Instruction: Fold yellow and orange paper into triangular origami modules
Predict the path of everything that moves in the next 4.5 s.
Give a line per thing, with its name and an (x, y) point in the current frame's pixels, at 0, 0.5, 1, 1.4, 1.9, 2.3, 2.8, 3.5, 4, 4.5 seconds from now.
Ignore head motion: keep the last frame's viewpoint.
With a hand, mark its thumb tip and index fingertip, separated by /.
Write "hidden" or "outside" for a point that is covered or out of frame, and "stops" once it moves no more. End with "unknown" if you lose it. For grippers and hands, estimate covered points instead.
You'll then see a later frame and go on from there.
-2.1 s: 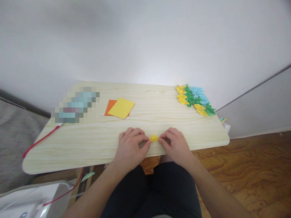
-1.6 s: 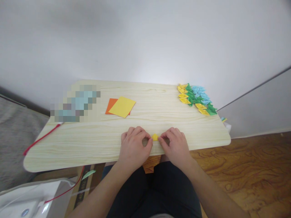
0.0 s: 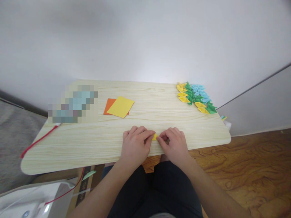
folded yellow origami piece: (155, 137) (155, 138) (156, 138) (156, 139) (154, 140) (152, 143) (152, 163) (186, 58) outside outside
left hand: (151, 135)/(155, 135) (153, 137)/(156, 135) (152, 137)/(156, 135) (152, 139)/(156, 135) (149, 142)/(156, 136) (146, 145)/(157, 139) (149, 165)/(158, 159) (179, 61)/(184, 58) (155, 6)/outside (151, 14)/outside
right hand: (159, 138)/(162, 140) (157, 136)/(159, 137) (161, 139)/(159, 139) (163, 147)/(160, 141) (151, 158)/(154, 142) (152, 167)/(154, 146) (161, 166)/(155, 166) (199, 63)/(196, 57) outside outside

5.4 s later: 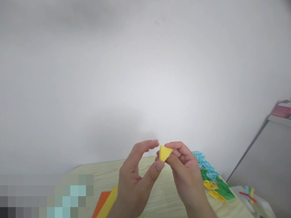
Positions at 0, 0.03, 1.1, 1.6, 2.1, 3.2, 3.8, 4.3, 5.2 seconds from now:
folded yellow origami piece: (165, 153) (164, 153) (161, 157) (162, 162) (161, 161) (160, 152) (160, 157) (161, 157) (163, 159)
left hand: (158, 162)/(155, 145) (159, 162)/(156, 145) (158, 155)/(159, 159) (157, 160)/(162, 161) (158, 163)/(162, 164) (153, 152)/(152, 149) (155, 157)/(157, 156) (157, 157)/(156, 155) (161, 162)/(161, 163)
right hand: (165, 154)/(166, 148) (165, 154)/(165, 148) (164, 160)/(161, 157) (164, 163)/(164, 165) (165, 165)/(161, 167) (168, 153)/(168, 148) (163, 167)/(161, 166) (165, 164)/(161, 165) (166, 161)/(169, 150)

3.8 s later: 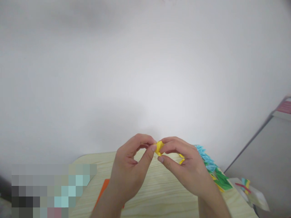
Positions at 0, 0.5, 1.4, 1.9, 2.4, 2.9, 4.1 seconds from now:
left hand: (154, 147)/(155, 146) (155, 147)/(155, 145) (159, 151)/(160, 153) (160, 150)/(159, 153) (161, 152)/(160, 152) (158, 152)/(156, 161) (158, 150)/(160, 140)
right hand: (162, 156)/(159, 156) (164, 154)/(160, 154) (165, 151)/(168, 141) (164, 151)/(164, 152) (165, 151)/(166, 159) (164, 153)/(163, 155) (167, 148)/(167, 147)

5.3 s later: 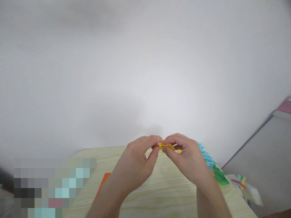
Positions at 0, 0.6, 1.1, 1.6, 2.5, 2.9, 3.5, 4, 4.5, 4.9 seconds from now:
folded yellow origami piece: (164, 146) (165, 147) (186, 162) (204, 173) (197, 173) (194, 173) (194, 172) (193, 174) stops
yellow paper sheet: (122, 198) (122, 198) (122, 198) (122, 198) (125, 182) (125, 181) (124, 183) (122, 185) (122, 182) (123, 182)
left hand: (158, 147)/(166, 143) (158, 149)/(167, 145) (159, 150)/(162, 144) (146, 162)/(145, 158) (128, 189)/(126, 182) (127, 188)/(127, 191) (126, 192)/(125, 187) (121, 199)/(123, 186) (121, 195)/(122, 185) (120, 193)/(120, 184)
right hand: (166, 147)/(162, 146) (167, 147)/(162, 147) (189, 163)/(188, 164) (206, 172)/(205, 167) unknown

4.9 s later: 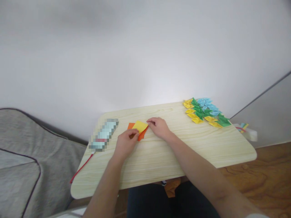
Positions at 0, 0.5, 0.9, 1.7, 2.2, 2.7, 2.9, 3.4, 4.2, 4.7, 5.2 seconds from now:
yellow paper sheet: (140, 127) (140, 127) (139, 126) (139, 127) (137, 126) (137, 123) (148, 123) (165, 73) (159, 52) (157, 54) (158, 78)
left hand: (139, 133)/(138, 129) (139, 134)/(138, 130) (139, 134)/(138, 130) (138, 133)/(137, 129) (135, 132)/(133, 127) (128, 131)/(127, 130) (135, 132)/(133, 130) (156, 93)/(147, 82) (143, 74)/(139, 74) (142, 73)/(138, 76) (156, 84)/(157, 84)
right hand: (147, 125)/(148, 121) (144, 127)/(144, 124) (144, 127)/(144, 124) (143, 127)/(144, 124) (147, 129)/(144, 121) (148, 122)/(147, 114) (153, 127)/(150, 121) (171, 89)/(170, 87) (167, 68)/(175, 63) (169, 69)/(167, 74) (165, 80)/(165, 87)

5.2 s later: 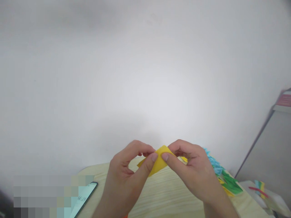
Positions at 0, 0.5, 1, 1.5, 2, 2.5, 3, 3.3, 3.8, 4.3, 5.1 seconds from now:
yellow paper sheet: (157, 160) (160, 160) (160, 161) (160, 160) (158, 155) (157, 148) (154, 144) (155, 149) (155, 153) (156, 149) (159, 151)
left hand: (155, 157)/(155, 157) (154, 157)/(154, 155) (153, 155)/(155, 156) (153, 153)/(153, 156) (152, 149)/(151, 151) (151, 144)/(149, 145) (147, 141)/(146, 142) (148, 143)/(148, 142) (149, 143)/(147, 147) (154, 147)/(151, 151) (159, 156)/(157, 152)
right hand: (164, 154)/(163, 160) (164, 152)/(165, 152) (164, 150)/(165, 153) (166, 149)/(167, 156) (164, 151)/(163, 159) (163, 152)/(161, 160) (163, 153)/(162, 164) (165, 155)/(166, 168) (165, 158)/(159, 156) (165, 154)/(161, 153) (169, 149)/(170, 149)

